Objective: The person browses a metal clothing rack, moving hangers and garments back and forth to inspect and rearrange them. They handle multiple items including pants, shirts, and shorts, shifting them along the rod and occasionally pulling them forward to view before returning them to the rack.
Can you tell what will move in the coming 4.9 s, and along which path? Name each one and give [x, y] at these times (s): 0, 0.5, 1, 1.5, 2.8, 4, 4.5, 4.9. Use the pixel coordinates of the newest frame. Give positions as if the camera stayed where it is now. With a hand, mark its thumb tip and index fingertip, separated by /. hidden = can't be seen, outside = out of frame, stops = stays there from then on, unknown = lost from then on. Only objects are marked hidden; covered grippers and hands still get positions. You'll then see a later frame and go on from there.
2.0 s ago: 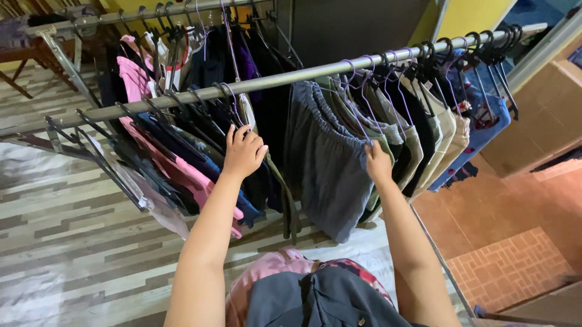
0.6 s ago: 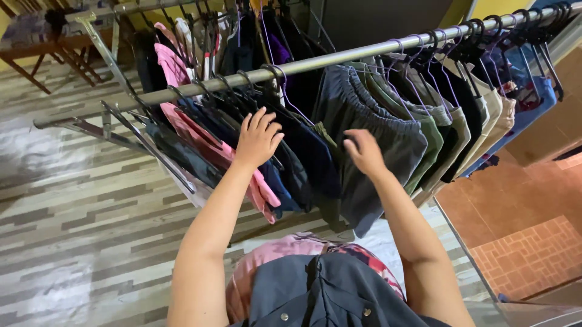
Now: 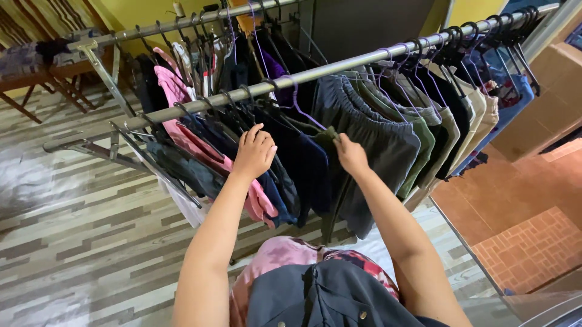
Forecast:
dark olive green shorts: [335, 177] [359, 165] [398, 162] stops
dark navy garment: [305, 165] [305, 165] [305, 165] [301, 164] [382, 138] stops
black garment: [286, 184] [286, 184] [286, 184] [286, 184] [286, 184] [303, 150] [323, 142] [314, 137]
left hand: [278, 146]/[269, 148] [279, 145]/[270, 148] [277, 144]/[269, 146] [276, 145]/[268, 147] [263, 148]/[262, 129] [247, 154]/[243, 153] stops
right hand: [336, 143]/[341, 145] [393, 129]/[396, 133] [381, 131]/[390, 116] [307, 147]/[312, 147] [370, 125]/[379, 111] [328, 135]/[333, 132] [362, 122]/[368, 129] [347, 127]/[350, 116]

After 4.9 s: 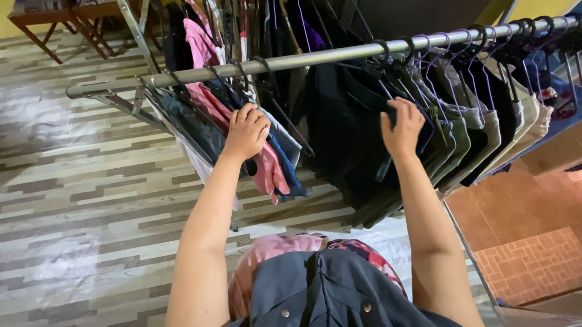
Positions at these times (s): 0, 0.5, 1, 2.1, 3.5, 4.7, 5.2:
gray patterned cloth: [286, 143] [283, 146] [293, 142] [331, 138] [329, 132] hidden hidden
blue shirt: [287, 170] [287, 170] [287, 170] [287, 170] [274, 153] [322, 137] [331, 116]
pink shirt: [264, 163] [264, 163] [264, 163] [264, 163] [264, 163] [268, 154] [302, 153]
left hand: [269, 127]/[265, 128] [270, 129]/[265, 128] [266, 130]/[263, 130] [271, 130]/[266, 130] [240, 134]/[244, 127] [248, 125]/[252, 117] [297, 114]/[302, 109]
right hand: [382, 115]/[389, 104] [305, 142]/[307, 135] [336, 134]/[336, 136] [382, 129]/[378, 132] [288, 139]/[289, 139] [367, 128]/[375, 132] [337, 143]/[339, 128]

